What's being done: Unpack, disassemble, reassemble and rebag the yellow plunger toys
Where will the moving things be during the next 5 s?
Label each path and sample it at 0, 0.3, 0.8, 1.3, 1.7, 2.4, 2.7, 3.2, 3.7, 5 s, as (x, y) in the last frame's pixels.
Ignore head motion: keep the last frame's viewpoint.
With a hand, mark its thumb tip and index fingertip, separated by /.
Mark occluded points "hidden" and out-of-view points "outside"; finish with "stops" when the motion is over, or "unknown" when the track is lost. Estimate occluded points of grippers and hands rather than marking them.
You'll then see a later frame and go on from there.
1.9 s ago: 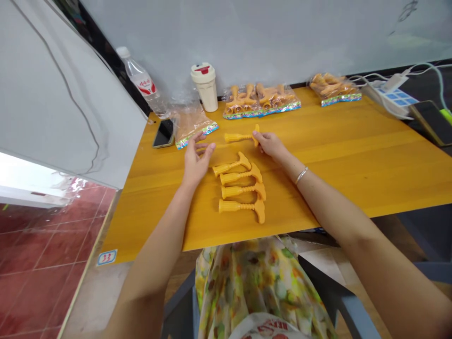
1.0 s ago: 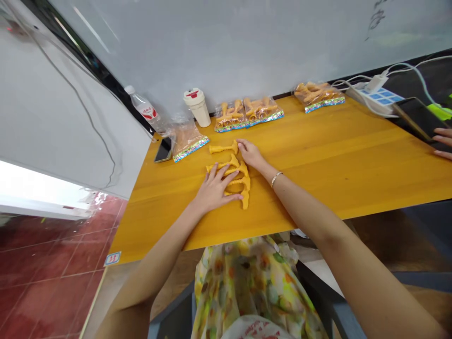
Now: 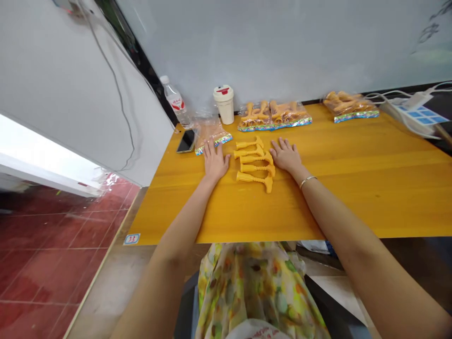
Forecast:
yellow hammer-shaped toy: (255, 179) (255, 179) (255, 179) (255, 179) (255, 179) (255, 179) (255, 179) (255, 179) (255, 179) (238, 192)
clear plastic bag with colorful header: (210, 133) (211, 133) (211, 157) (215, 160) (211, 162) (212, 161) (211, 161) (217, 160) (198, 190) (188, 198)
left hand: (228, 156)/(221, 144) (227, 151)/(220, 145) (184, 172)/(189, 177) (229, 183)/(208, 159) (222, 183)/(204, 163) (223, 183)/(202, 165) (222, 183)/(202, 165) (219, 182)/(206, 164) (186, 220)/(181, 195) (209, 203)/(211, 206)

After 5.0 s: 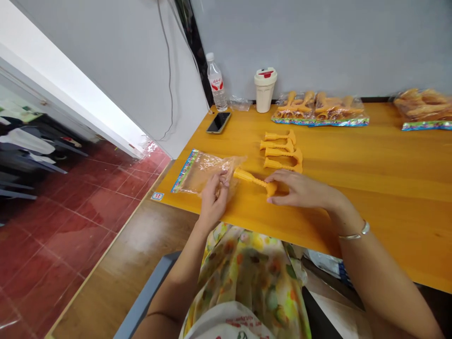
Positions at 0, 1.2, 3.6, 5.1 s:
yellow hammer-shaped toy: (282, 153) (282, 153) (282, 153) (298, 163)
yellow hammer-shaped toy: (282, 166) (282, 166) hidden (231, 174)
yellow hammer-shaped toy: (254, 181) (219, 210) (226, 192) (226, 192)
clear plastic bag with colorful header: (207, 174) (230, 198) (228, 188) (232, 187)
left hand: (225, 184)/(226, 188) (260, 203)/(266, 205) (276, 201)/(280, 202) (265, 181)/(267, 184)
right hand: (269, 199)/(264, 186) (256, 214)/(264, 223) unknown

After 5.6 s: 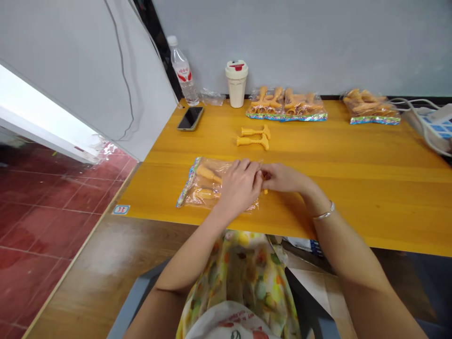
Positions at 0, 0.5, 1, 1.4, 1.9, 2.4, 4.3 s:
yellow hammer-shaped toy: (253, 141) (253, 141) (253, 141) (253, 141) (253, 141) (254, 132) hidden
clear plastic bag with colorful header: (214, 185) (217, 182) (233, 191) (236, 187) (239, 180) (236, 171) (225, 165)
left hand: (257, 172)/(258, 175) (265, 173)/(264, 179) (236, 170)/(236, 170) (223, 184)/(224, 183) (228, 182)/(232, 170) (235, 176)/(232, 160) (268, 166)/(274, 168)

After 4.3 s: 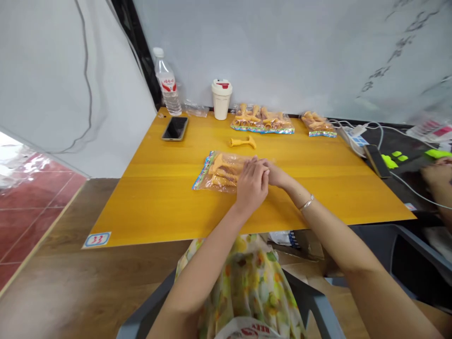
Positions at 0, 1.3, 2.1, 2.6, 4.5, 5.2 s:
yellow hammer-shaped toy: (244, 142) (276, 132) (286, 176) (278, 175) hidden hidden
clear plastic bag with colorful header: (226, 173) (237, 173) (238, 174) (231, 183) (233, 196) (248, 176)
left hand: (266, 172)/(270, 173) (279, 188)/(270, 174) (270, 180)/(268, 180) (275, 179)/(274, 178) (290, 198)/(289, 192) (269, 201)/(251, 173)

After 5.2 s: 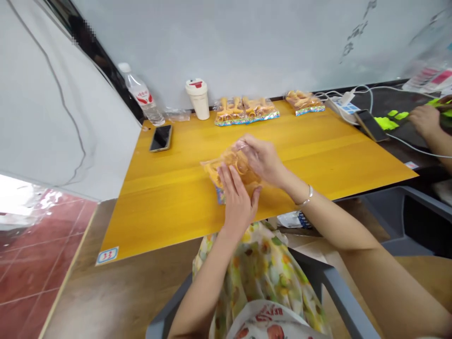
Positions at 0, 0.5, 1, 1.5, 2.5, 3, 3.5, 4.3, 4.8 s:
clear plastic bag with colorful header: (232, 169) (242, 177) (241, 169) (238, 168) (262, 193) (263, 198) (267, 195) (307, 129) (287, 106)
left hand: (259, 189)/(234, 166) (234, 210)/(231, 189) (224, 190)/(227, 194) (226, 187)/(226, 181) (254, 208)/(254, 180) (240, 204)/(250, 186) (243, 204)/(250, 186) (239, 196)/(230, 172) unknown
right hand: (236, 147)/(235, 156) (257, 181)/(245, 176) (263, 193)/(260, 194) (263, 180)/(265, 190) (273, 198)/(266, 192) (270, 204)/(244, 209) (260, 223)/(241, 222) (319, 108)/(323, 106) (288, 91)/(291, 93)

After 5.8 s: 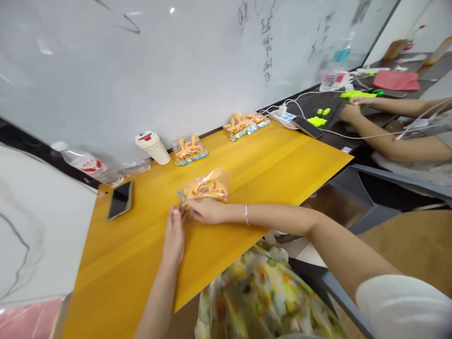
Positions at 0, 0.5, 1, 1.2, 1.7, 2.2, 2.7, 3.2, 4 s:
clear packet of yellow toys: (206, 188) (196, 199) (199, 198) (194, 199) (191, 200) (194, 197) (191, 202) stops
left hand: (175, 209)/(179, 203) (174, 198)/(165, 195) (177, 204)/(162, 197) (167, 203)/(152, 200) (171, 201)/(157, 198) (166, 199)/(162, 199) (176, 202)/(168, 196) (176, 202)/(168, 194) (162, 199)/(169, 203)
right hand: (191, 214)/(182, 211) (214, 173)/(214, 169) (213, 173)/(212, 170) (215, 170)/(214, 167) (211, 188)/(214, 188) (203, 187)/(203, 182) (199, 190)/(197, 188) (198, 194)/(199, 190) (201, 192)/(199, 183)

